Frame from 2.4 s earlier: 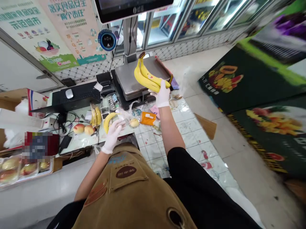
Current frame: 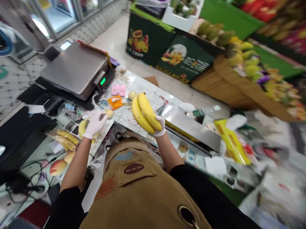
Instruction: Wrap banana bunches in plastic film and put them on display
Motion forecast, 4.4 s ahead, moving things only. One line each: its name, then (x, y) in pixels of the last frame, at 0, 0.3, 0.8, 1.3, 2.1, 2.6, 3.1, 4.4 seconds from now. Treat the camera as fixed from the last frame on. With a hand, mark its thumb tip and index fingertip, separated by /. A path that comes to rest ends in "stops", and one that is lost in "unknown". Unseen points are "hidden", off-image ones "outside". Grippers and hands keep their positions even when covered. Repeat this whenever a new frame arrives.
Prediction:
yellow banana bunch: (145, 113) (165, 136) (194, 134) (192, 130) stops
clear plastic film sheet: hidden hidden hidden hidden hidden (181, 139) (200, 152) (207, 123)
left hand: (107, 116)/(106, 116) (152, 122)/(151, 128) (189, 133)/(186, 123) (194, 126)/(191, 122) (169, 129)/(162, 129) (169, 127)/(167, 132) (184, 140)/(179, 148) (206, 119)/(203, 119)
right hand: (154, 112)/(137, 114) (172, 130)/(151, 132) (197, 148)/(187, 137) (194, 138)/(197, 124) (186, 141)/(184, 145) (196, 145)/(190, 146) (220, 167)/(215, 172) (222, 119)/(210, 123)

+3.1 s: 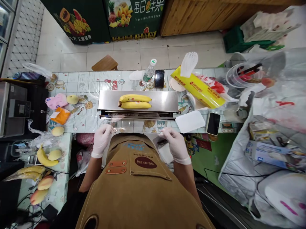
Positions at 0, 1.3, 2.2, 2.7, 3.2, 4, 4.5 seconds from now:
yellow banana bunch: (135, 102) (135, 102) (136, 106) (135, 107) (134, 109) (136, 112) (134, 123)
clear plastic film sheet: (136, 126) (136, 90) (136, 102) (135, 104) (135, 106) (136, 112) (133, 122)
left hand: (111, 125)/(112, 134) (126, 88)/(130, 88) (123, 104)/(132, 97) (123, 108)/(131, 97) (119, 104)/(125, 102) (127, 117)/(127, 111) (129, 125)/(129, 116)
right hand: (162, 130)/(162, 136) (147, 77)/(146, 85) (144, 122)/(139, 95) (146, 112)/(143, 99) (148, 111)/(143, 103) (146, 121)/(142, 109) (140, 131)/(140, 118)

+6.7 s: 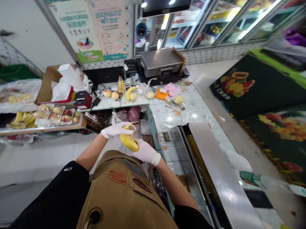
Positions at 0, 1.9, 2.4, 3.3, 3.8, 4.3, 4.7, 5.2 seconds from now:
yellow banana bunch: (129, 139) (26, 115) (30, 114) (27, 117) stops
clear plastic film sheet: (129, 139) (20, 114) (24, 112) hidden hidden hidden hidden hidden
left hand: (134, 134)/(136, 131) (19, 113)/(23, 115) (26, 114)/(27, 117) (78, 122)/(72, 121) (102, 102)/(96, 103) (73, 108)/(74, 117) (65, 124)/(67, 133) (25, 155)/(35, 161)
right hand: (132, 152)/(130, 147) (39, 107)/(43, 109) (29, 123)/(37, 126) (83, 137)/(89, 139) (112, 118)/(113, 122) (123, 85)/(123, 85) (76, 110)/(75, 113) (35, 135)/(42, 137)

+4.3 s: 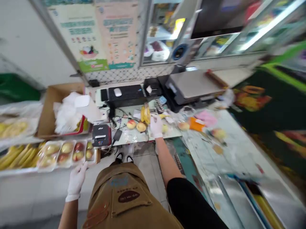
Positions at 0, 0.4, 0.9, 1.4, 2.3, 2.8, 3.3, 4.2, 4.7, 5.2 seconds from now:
left hand: (90, 161)/(89, 170) (81, 194)/(84, 208) outside outside outside outside outside outside outside (34, 64)/(37, 67)
right hand: (151, 119)/(150, 118) (96, 167)/(93, 170) (32, 218)/(42, 211) outside outside outside outside outside outside (15, 68)/(21, 72)

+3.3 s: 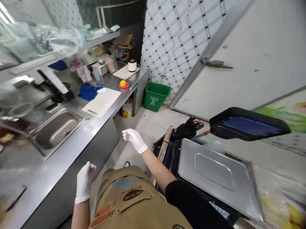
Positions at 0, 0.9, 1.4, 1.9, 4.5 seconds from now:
left hand: (90, 164)/(90, 168) (178, 88)/(174, 91) (212, 92)/(205, 96) (271, 115)/(259, 116) outside
right hand: (124, 132)/(122, 136) (198, 106)/(193, 109) (244, 99)/(237, 100) outside/(303, 139) unknown

